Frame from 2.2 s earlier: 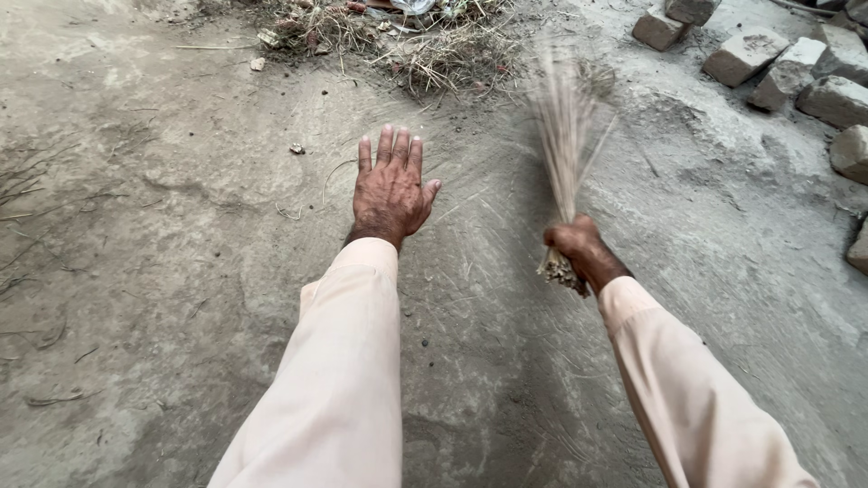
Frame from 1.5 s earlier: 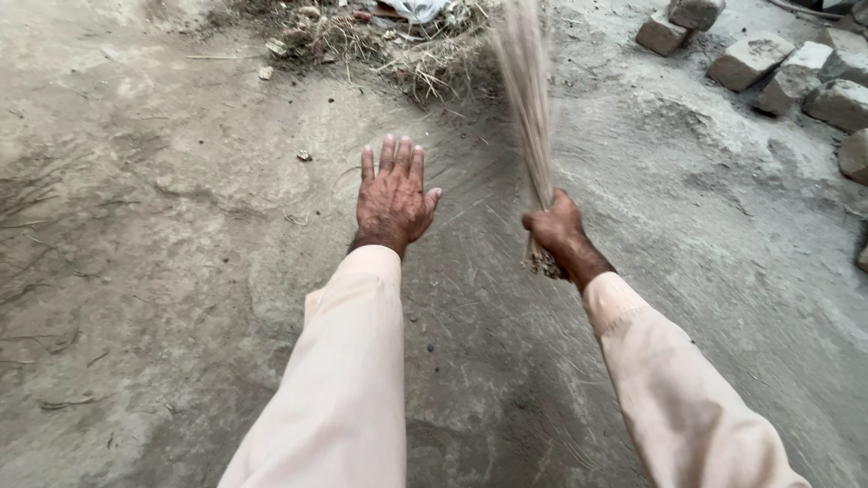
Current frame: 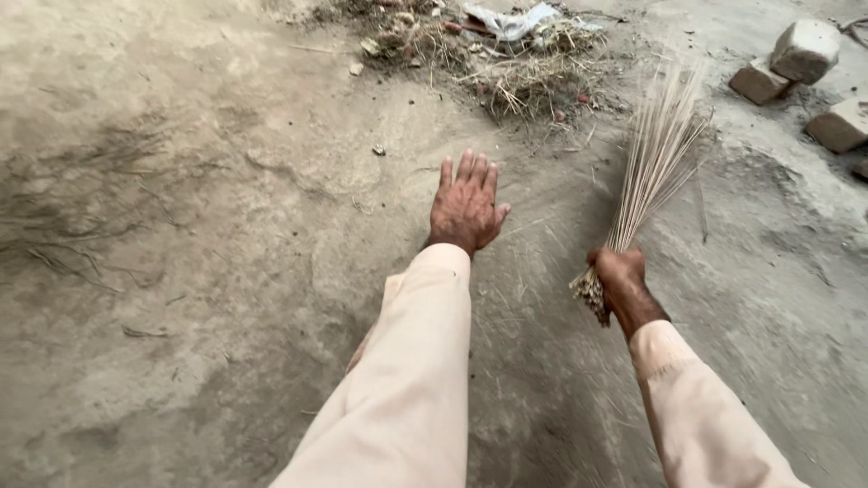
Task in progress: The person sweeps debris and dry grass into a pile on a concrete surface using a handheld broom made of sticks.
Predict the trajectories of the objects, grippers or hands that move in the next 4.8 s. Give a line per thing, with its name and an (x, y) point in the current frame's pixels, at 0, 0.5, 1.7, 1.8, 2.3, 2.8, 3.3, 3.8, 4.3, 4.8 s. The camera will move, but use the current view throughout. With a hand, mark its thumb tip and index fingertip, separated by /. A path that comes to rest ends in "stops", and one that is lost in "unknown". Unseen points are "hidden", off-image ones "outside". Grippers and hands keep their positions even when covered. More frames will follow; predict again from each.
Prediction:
left hand: (509, 204)/(493, 160) (508, 205)/(493, 164) (490, 206)/(473, 167) (491, 205)/(475, 167) (496, 209)/(481, 170) (496, 210)/(482, 171) (497, 211)/(482, 171) (498, 213)/(483, 174) (493, 211)/(480, 173) (494, 209)/(477, 170)
right hand: (592, 256)/(612, 257) (552, 244)/(568, 229) (550, 227)/(570, 194) (556, 231)/(573, 202) (631, 269)/(658, 254) (553, 243)/(569, 220) (584, 254)/(603, 220) (598, 275)/(611, 263) (535, 247)/(549, 208) (541, 286)/(574, 262)

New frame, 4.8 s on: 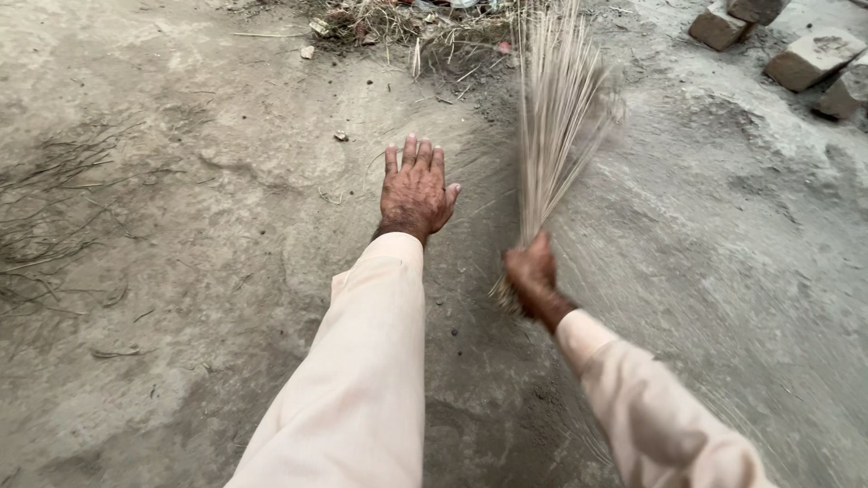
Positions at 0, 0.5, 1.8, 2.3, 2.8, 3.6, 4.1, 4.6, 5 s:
right hand: (513, 257)/(545, 229) (454, 244)/(471, 212) (534, 244)/(550, 236) (499, 230)/(509, 198) (582, 215)/(596, 200) (527, 208)/(537, 180) (577, 212)/(590, 193) (557, 235)/(562, 224) (540, 231)/(555, 195)

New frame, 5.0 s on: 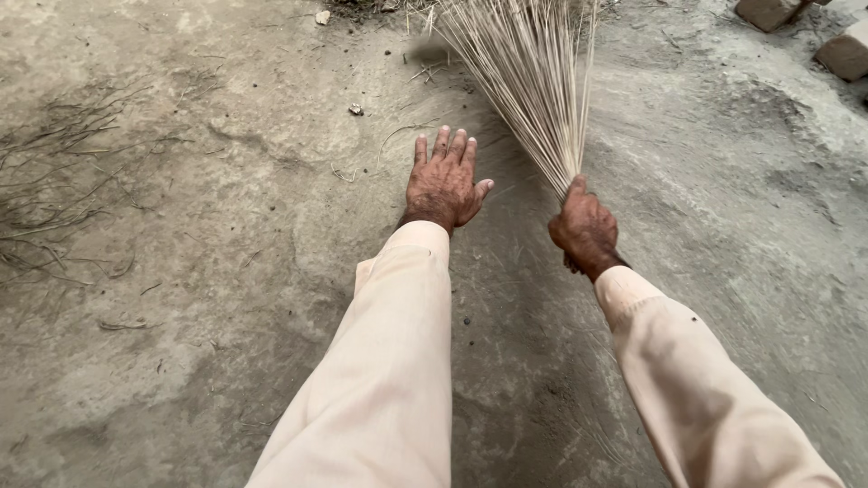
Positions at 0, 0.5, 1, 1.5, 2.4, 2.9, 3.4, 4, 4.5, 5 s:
left hand: (490, 179)/(472, 136) (485, 181)/(466, 139) (475, 173)/(454, 132) (534, 152)/(517, 111) (504, 153)/(498, 113) (573, 96)/(559, 52) (549, 97)/(528, 62) (470, 66)/(445, 35) (461, 74)/(433, 49) (476, 47)/(451, 22)
right hand: (567, 218)/(585, 181) (628, 230)/(662, 207) (595, 225)/(610, 210) (613, 165)/(629, 140) (543, 157)/(558, 145) (497, 137)/(525, 126) (615, 181)/(646, 150) (469, 174)/(489, 173) (483, 157)/(501, 129) (460, 168)/(491, 146)

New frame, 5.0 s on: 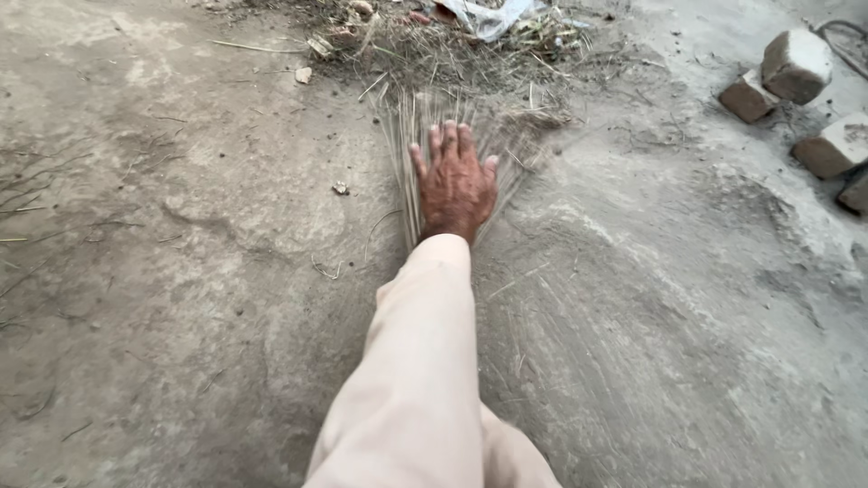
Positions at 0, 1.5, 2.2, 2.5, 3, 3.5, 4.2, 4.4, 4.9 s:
left hand: (491, 153)/(462, 121) (539, 181)/(517, 140) (536, 197)/(516, 157) (535, 199)/(514, 157) (533, 201)/(514, 160) (528, 203)/(510, 161) (526, 206)/(508, 166) stops
right hand: (465, 280)/(500, 254) (610, 284)/(642, 258) (643, 291)/(679, 259) (654, 311)/(702, 292) (609, 292)/(618, 254) (623, 285)/(641, 254) (620, 294)/(635, 269) (602, 290)/(614, 247) (643, 303)/(652, 288)

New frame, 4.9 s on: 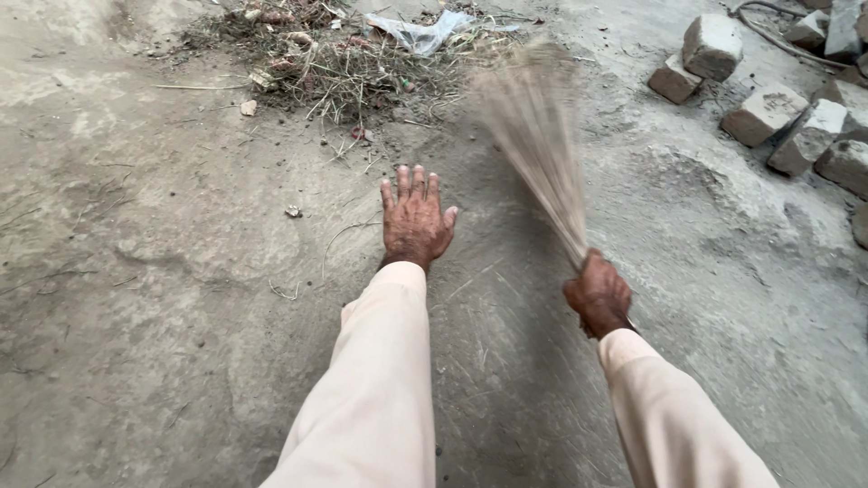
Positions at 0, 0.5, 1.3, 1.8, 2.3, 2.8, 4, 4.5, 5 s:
right hand: (581, 284)/(589, 269) (583, 291)/(598, 280) (571, 281)/(586, 264) (580, 282)/(594, 267) (550, 280)/(561, 270) (541, 273)/(551, 254) (536, 281)/(542, 259) (575, 280)/(591, 267) (541, 283)/(551, 268)

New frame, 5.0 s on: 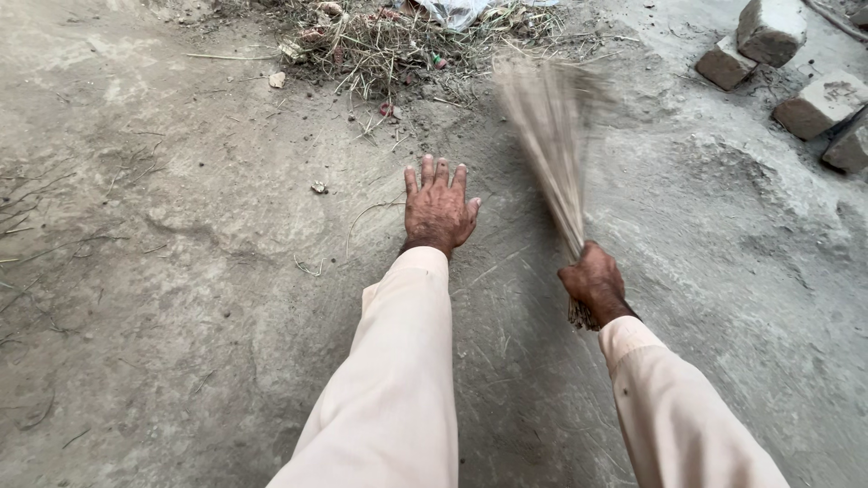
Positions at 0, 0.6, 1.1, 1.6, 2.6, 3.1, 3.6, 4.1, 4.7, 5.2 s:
left hand: (477, 198)/(460, 162) (478, 197)/(460, 162) (478, 198)/(460, 162) (478, 198)/(461, 161) (478, 198)/(459, 161) (474, 197)/(456, 161) (470, 198)/(452, 161) (473, 196)/(455, 159) (478, 176)/(460, 141) (524, 166)/(505, 131)
right hand: (568, 274)/(580, 258) (592, 267)/(605, 251) (581, 273)/(594, 263) (554, 264)/(561, 241) (552, 264)/(565, 252) (556, 266)/(566, 240) (591, 263)/(608, 255) (561, 258)/(568, 234) (570, 222)/(593, 218) (620, 169)/(628, 151)

